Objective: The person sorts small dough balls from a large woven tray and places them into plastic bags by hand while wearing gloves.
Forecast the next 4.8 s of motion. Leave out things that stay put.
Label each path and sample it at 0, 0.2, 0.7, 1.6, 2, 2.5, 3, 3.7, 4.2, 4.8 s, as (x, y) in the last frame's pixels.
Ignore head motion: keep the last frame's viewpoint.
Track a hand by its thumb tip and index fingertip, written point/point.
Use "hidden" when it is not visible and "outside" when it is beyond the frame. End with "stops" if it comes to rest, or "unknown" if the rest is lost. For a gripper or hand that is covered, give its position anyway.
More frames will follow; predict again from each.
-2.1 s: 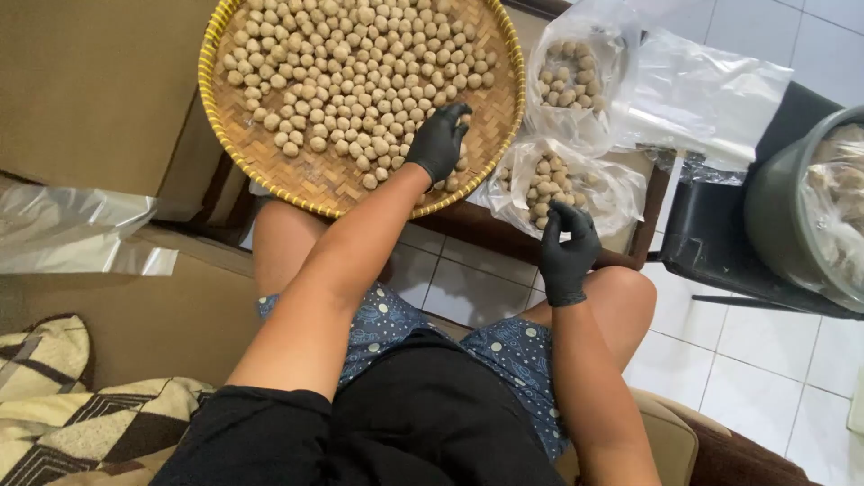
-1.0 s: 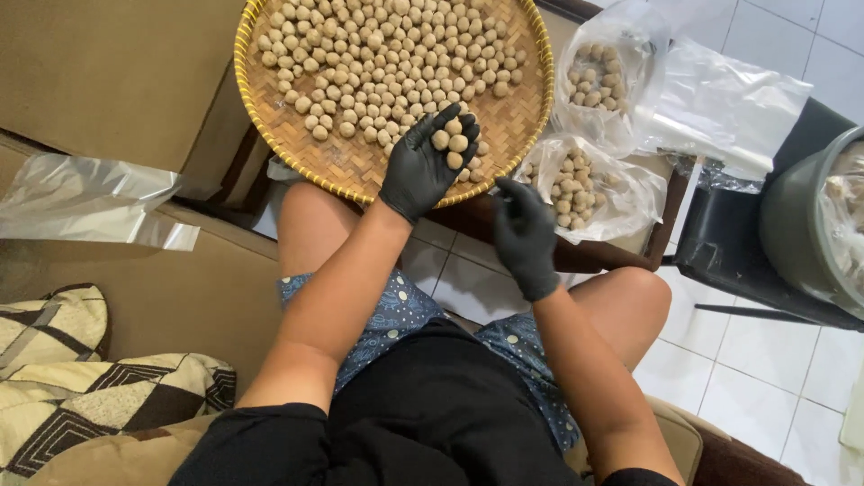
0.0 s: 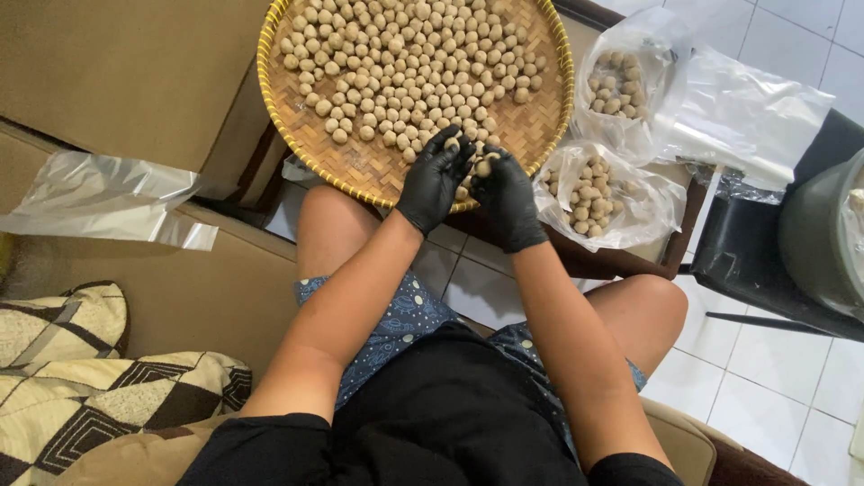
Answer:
handful of small tan dough balls: (475, 159) (479, 161) (485, 172) (526, 193) (605, 194) (611, 194) (634, 197) (626, 202) hidden hidden
left hand: (456, 143)/(457, 127) (445, 135)/(455, 122) (458, 142)/(469, 138) (465, 158)/(452, 123) (458, 168)/(446, 136) (458, 169)/(443, 138) (459, 168)/(444, 141) (459, 167)/(444, 145) (459, 169)/(443, 145) (455, 174)/(443, 155)
right hand: (488, 150)/(481, 144) (501, 150)/(490, 147) (516, 149)/(501, 161) (535, 156)/(518, 150) (637, 169)/(612, 163) (643, 173)/(621, 171) (652, 172)/(642, 185) (655, 180)/(628, 171) (663, 177)/(642, 168) (636, 188)/(636, 184)

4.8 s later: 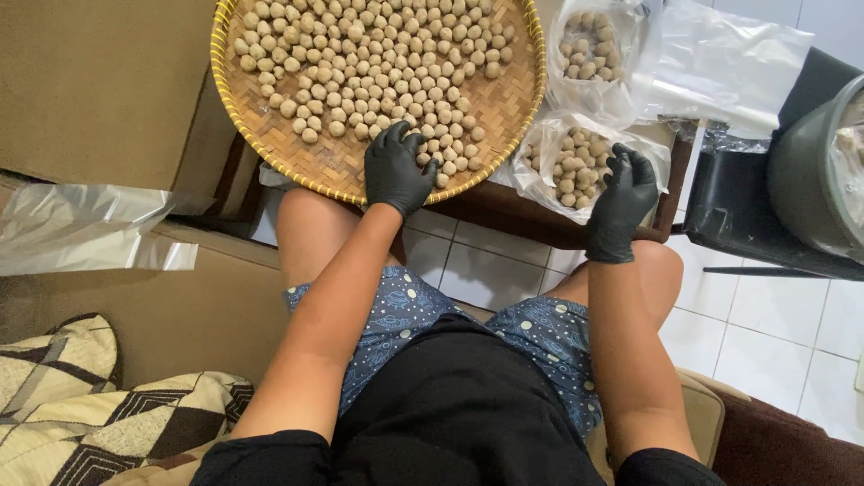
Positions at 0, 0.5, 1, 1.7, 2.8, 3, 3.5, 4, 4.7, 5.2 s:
handful of small tan dough balls: hidden hidden hidden (436, 168) (425, 146) (424, 145) (422, 145) (425, 145) stops
right hand: (621, 155)/(620, 151) (467, 160)/(467, 148) (437, 183)/(435, 157) (429, 184)/(431, 158) (422, 145)/(432, 129) (426, 143)/(434, 132) (426, 146)/(434, 133) (429, 145)/(433, 133) (419, 146)/(424, 134) (433, 152)/(433, 130)

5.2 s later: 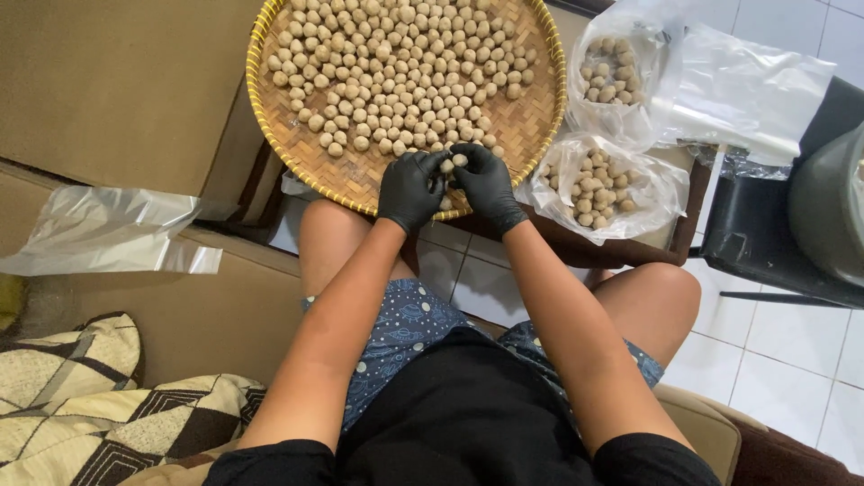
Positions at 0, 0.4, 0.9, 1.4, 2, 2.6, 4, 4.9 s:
handful of small tan dough balls: (452, 162) (452, 162) (449, 162) (448, 160) (446, 167) (466, 157) (619, 182) (606, 196)
right hand: (453, 167)/(454, 147) (455, 162)/(455, 144) (457, 156)/(456, 144) (450, 164)/(457, 147) (442, 173)/(450, 153) (462, 147)/(465, 142) (609, 182)/(625, 161) (598, 196)/(604, 187)

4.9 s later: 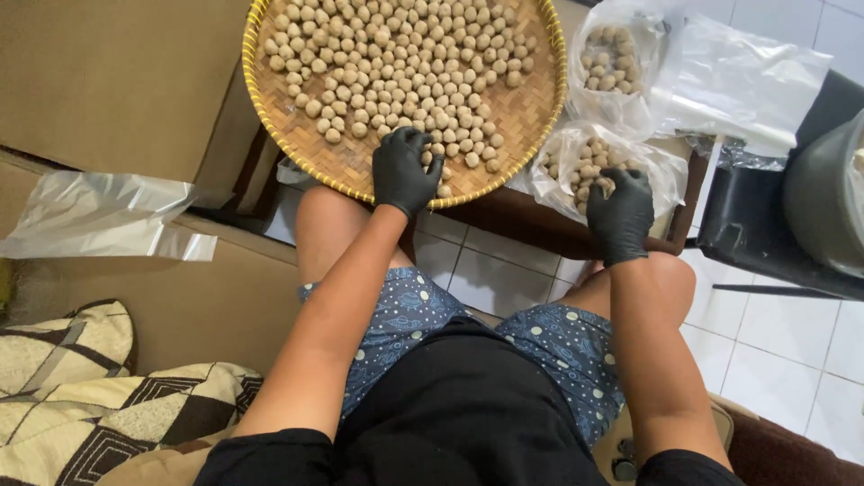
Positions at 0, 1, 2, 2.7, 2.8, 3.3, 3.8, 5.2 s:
right hand: (597, 186)/(602, 176) (484, 160)/(476, 140) (500, 124)/(494, 145) (487, 170)/(492, 158) (490, 161)/(493, 160) (488, 145)/(493, 139) (488, 147)/(491, 141) (487, 133)/(463, 131)

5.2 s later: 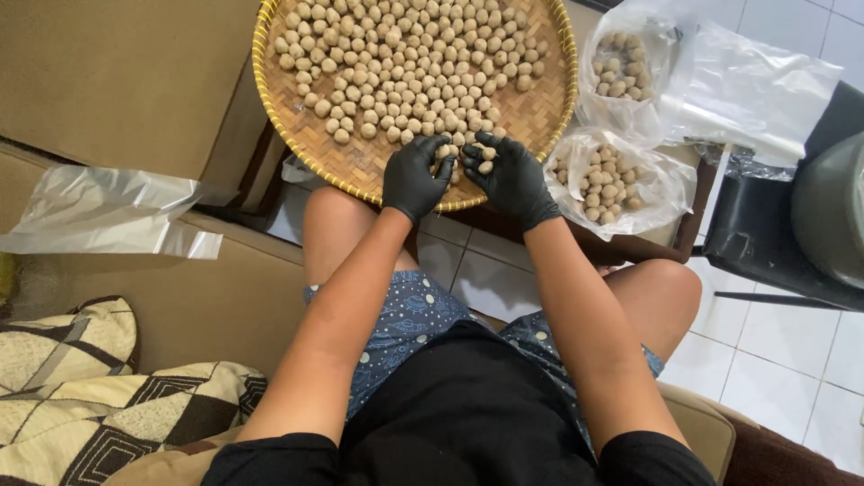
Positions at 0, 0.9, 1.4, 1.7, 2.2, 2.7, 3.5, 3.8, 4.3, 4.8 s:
handful of small tan dough balls: (475, 158) (459, 165) (456, 159) (490, 173) (607, 153) (623, 187) (623, 195) (627, 194) hidden hidden
right hand: (496, 137)/(471, 134) (464, 163)/(464, 157) (453, 160)/(455, 158) (485, 156)/(489, 162) (604, 137)/(603, 130) (603, 189)/(619, 172) (627, 193)/(626, 167) (641, 177)/(627, 176) (612, 202)/(627, 180) (641, 174)/(632, 190)

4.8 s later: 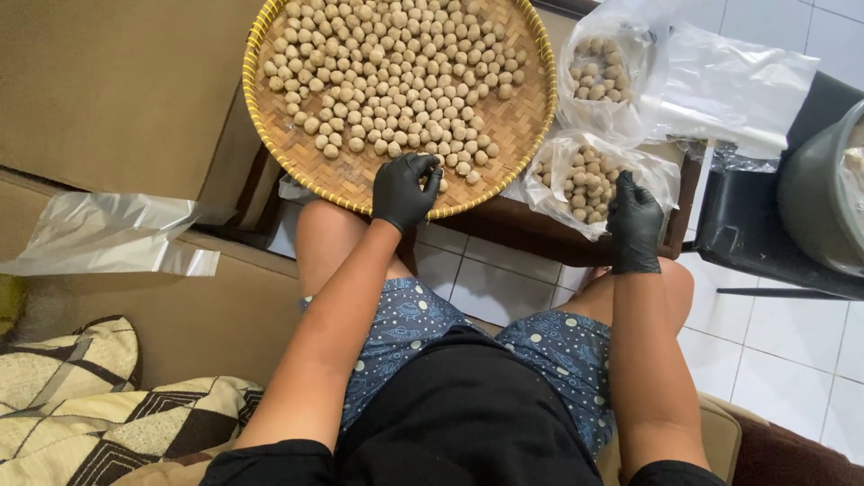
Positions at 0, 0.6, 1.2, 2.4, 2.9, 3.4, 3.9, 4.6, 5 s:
handful of small tan dough balls: hidden hidden hidden hidden hidden hidden hidden (384, 154) (406, 152)
left hand: (438, 172)/(436, 166) (440, 173)/(425, 148) (435, 168)/(425, 159) (430, 162)/(419, 159) (420, 155)/(413, 144) (367, 146)/(358, 123) (375, 154)/(370, 144) (392, 156)/(385, 158) (419, 151)/(412, 142)
right hand: (626, 172)/(618, 189) (615, 178)/(618, 167) (487, 154)/(483, 139) (457, 146)/(462, 139) (456, 139)/(466, 142) (457, 143)/(467, 146) (454, 145)/(466, 147) (446, 150)/(463, 134) (449, 146)/(455, 137)

